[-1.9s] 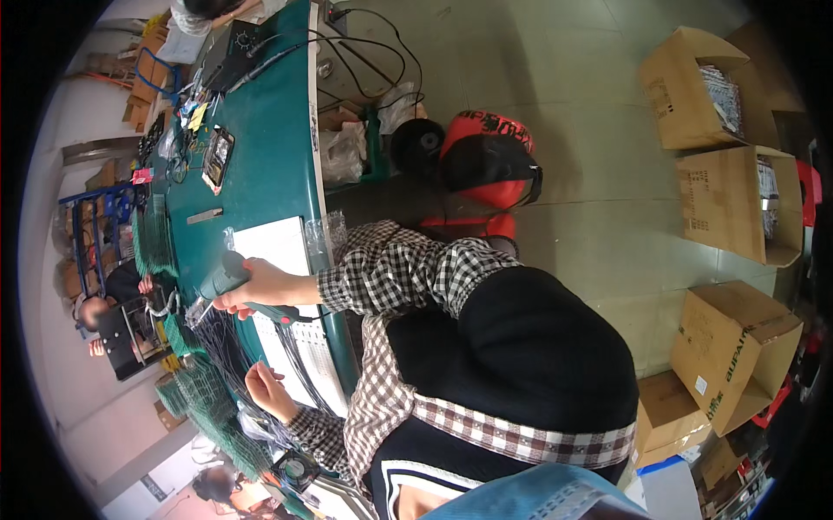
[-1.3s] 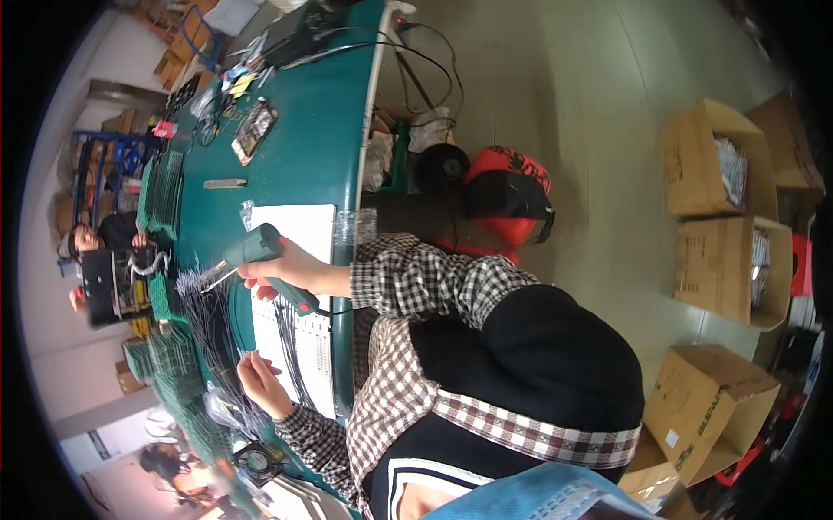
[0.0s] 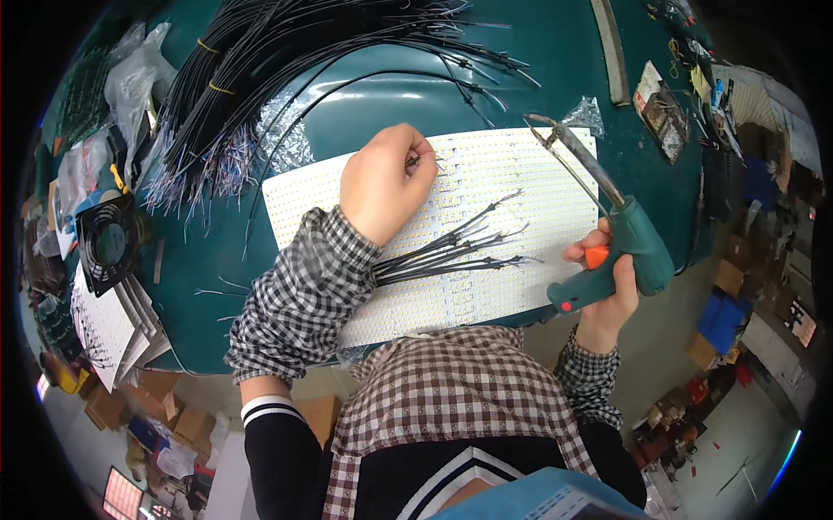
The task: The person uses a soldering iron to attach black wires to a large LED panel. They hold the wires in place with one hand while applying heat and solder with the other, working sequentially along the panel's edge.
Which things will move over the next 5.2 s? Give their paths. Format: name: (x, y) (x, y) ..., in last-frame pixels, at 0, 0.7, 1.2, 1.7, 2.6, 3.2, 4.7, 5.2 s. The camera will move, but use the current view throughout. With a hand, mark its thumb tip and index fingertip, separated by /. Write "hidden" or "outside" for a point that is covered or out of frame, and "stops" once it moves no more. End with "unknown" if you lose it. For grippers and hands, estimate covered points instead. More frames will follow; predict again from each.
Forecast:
green soldering gun: (630, 227) (596, 241) (584, 254) (570, 254) (560, 252) (566, 252) (572, 249) (562, 251)
black cable with stripped leads: (413, 161) (418, 169) (424, 175) (420, 173) (418, 172) stops
left hand: (428, 155)/(416, 151) (434, 165)/(424, 161) (440, 172)/(430, 168) (436, 169)/(427, 168) stops
right hand: (631, 258)/(601, 216) (577, 275)/(569, 230) (558, 290)/(556, 245) (530, 293)/(543, 254) (522, 291)/(540, 246) (527, 292)/(543, 248) (533, 290)/(546, 252) (523, 291)/(539, 249)

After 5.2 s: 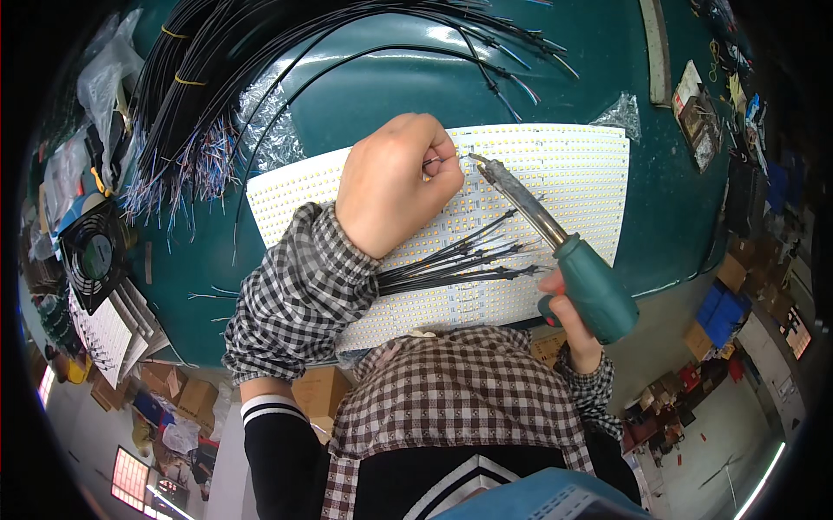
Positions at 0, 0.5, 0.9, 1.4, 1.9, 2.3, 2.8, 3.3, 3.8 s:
green soldering gun: (581, 260) (576, 258) (586, 261) (616, 267) (639, 276) (617, 273) (585, 276) (577, 274) (571, 272)
black cable with stripped leads: (427, 162) (427, 163) (426, 163) (399, 163) (371, 164) stops
right hand: (536, 300)/(556, 255) (531, 300)/(554, 253) (539, 302)/(555, 265) (581, 305)/(581, 260) (612, 312)/(611, 255) (588, 311)/(584, 254) (544, 313)/(565, 267) (532, 313)/(554, 266) (528, 312)/(552, 265)

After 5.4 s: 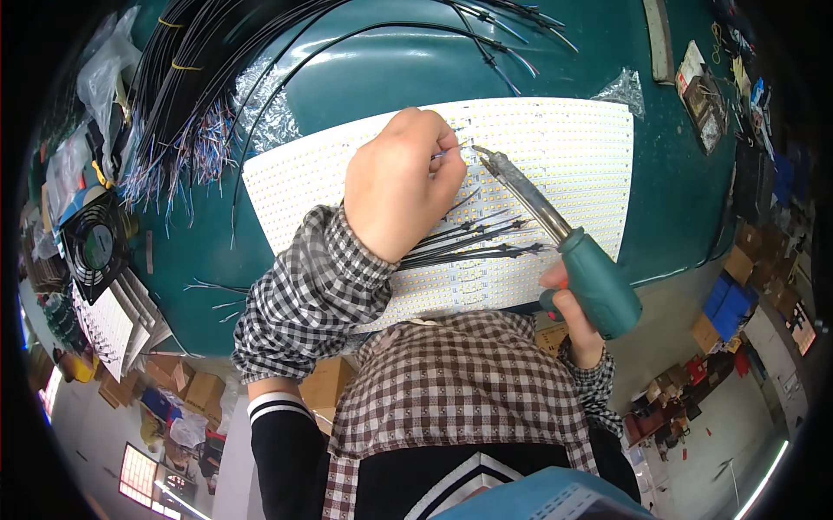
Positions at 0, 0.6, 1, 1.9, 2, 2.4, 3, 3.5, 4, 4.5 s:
green soldering gun: (584, 255) (578, 254) (579, 255) (608, 259) (608, 260) (610, 262) (598, 264) (579, 267) stops
black cable with stripped leads: hidden hidden hidden (458, 195) (457, 193) (455, 185) (426, 174) stops
left hand: (452, 153)/(443, 147) (454, 156)/(445, 150) (450, 156)/(446, 149) (455, 205)/(452, 190) (454, 201)/(451, 186) (443, 193)/(437, 185) (437, 171)/(438, 164) stops
right hand: (538, 295)/(558, 249) (533, 295)/(559, 244) (535, 298)/(557, 251) (573, 298)/(576, 252) (574, 299)/(576, 255) (575, 301)/(578, 254) (556, 302)/(574, 253) (535, 305)/(557, 260) stops

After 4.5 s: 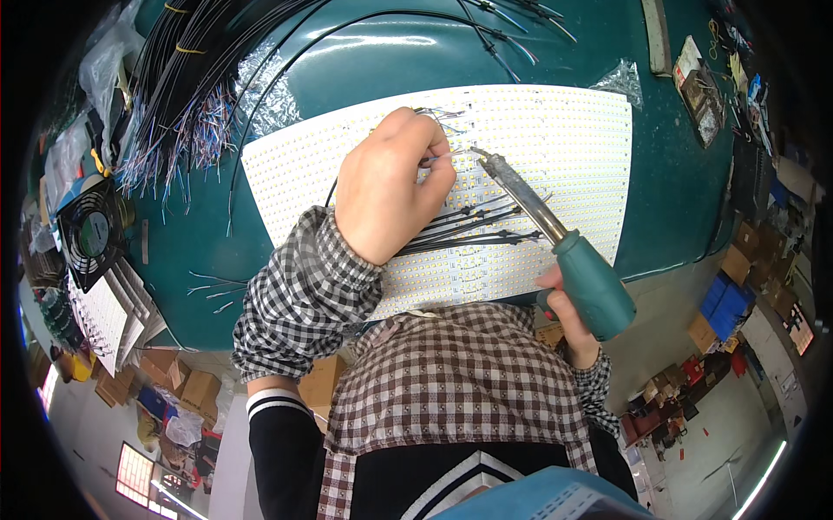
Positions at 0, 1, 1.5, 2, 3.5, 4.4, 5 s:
green soldering gun: (578, 256) (585, 257) (579, 257) (575, 255) (608, 255) (600, 256) (592, 260)
black cable with stripped leads: (427, 162) (430, 155) (432, 156) (433, 157) (355, 165) stops
black cable with stripped leads: hidden hidden hidden hidden (487, 205) (425, 172) (429, 176)
left hand: (435, 158)/(437, 153) (445, 153)/(443, 149) (443, 153)/(444, 150) (444, 154)/(443, 150) (470, 209)/(474, 199) (438, 173)/(431, 166) (442, 175)/(436, 168)
right hand: (531, 296)/(554, 250) (539, 296)/(559, 254) (533, 296)/(555, 250) (530, 294)/(553, 248) (577, 289)/(577, 245) (571, 290)/(568, 252) (549, 296)/(570, 249)

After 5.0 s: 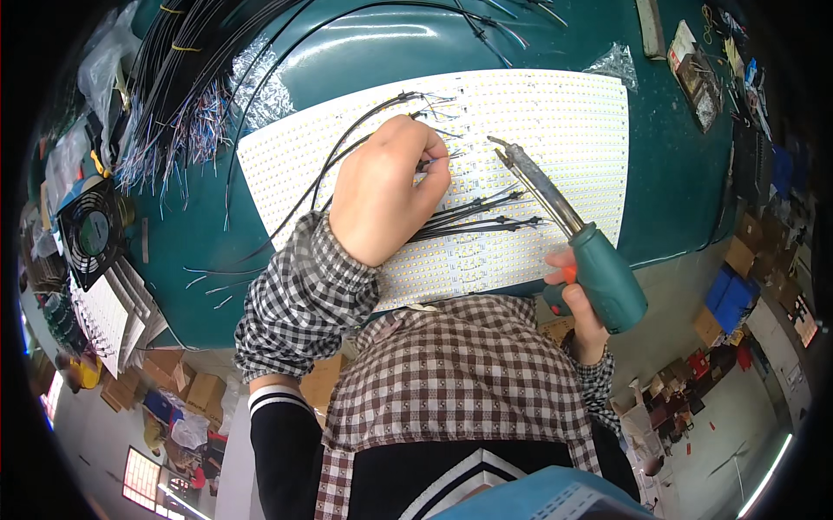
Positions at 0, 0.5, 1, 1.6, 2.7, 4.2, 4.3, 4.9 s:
green soldering gun: (594, 248) (592, 253) (575, 256) (571, 255) (586, 254) (582, 256) (582, 256) (575, 255)
right hand: (551, 287)/(571, 239) (549, 289)/(569, 243) (532, 295)/(548, 257) (528, 295)/(552, 251) (542, 293)/(563, 246) (538, 297)/(558, 251) (537, 297)/(554, 256) (530, 298)/(549, 258)

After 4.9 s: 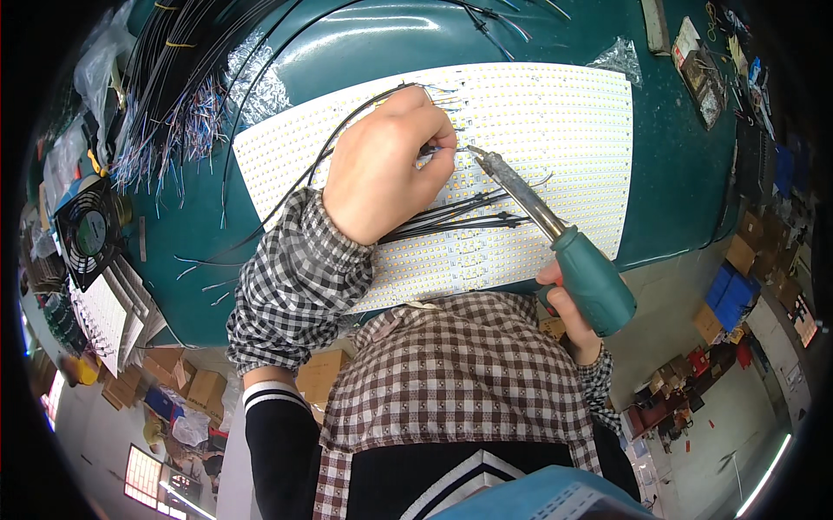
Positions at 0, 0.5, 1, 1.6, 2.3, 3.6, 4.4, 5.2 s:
green soldering gun: (577, 252) (574, 253) (586, 252) (621, 254) (612, 253) (577, 260) (573, 261) (586, 260)
black cable with stripped leads: (427, 149) (426, 149) (427, 148) (358, 156) stops
black cable with stripped leads: hidden hidden hidden (502, 223) (457, 170) (427, 169) stops
left hand: (440, 152)/(440, 145) (438, 148)/(440, 142) (439, 149)/(440, 140) (481, 232)/(488, 221) (448, 178)/(442, 169) (437, 164)/(430, 162) (440, 165)/(433, 162) (445, 161)/(440, 160)
right hand: (531, 295)/(551, 254) (530, 293)/(552, 252) (540, 292)/(560, 249) (590, 290)/(589, 240) (582, 289)/(582, 239) (534, 297)/(558, 250) (529, 297)/(556, 249) (542, 295)/(567, 246)

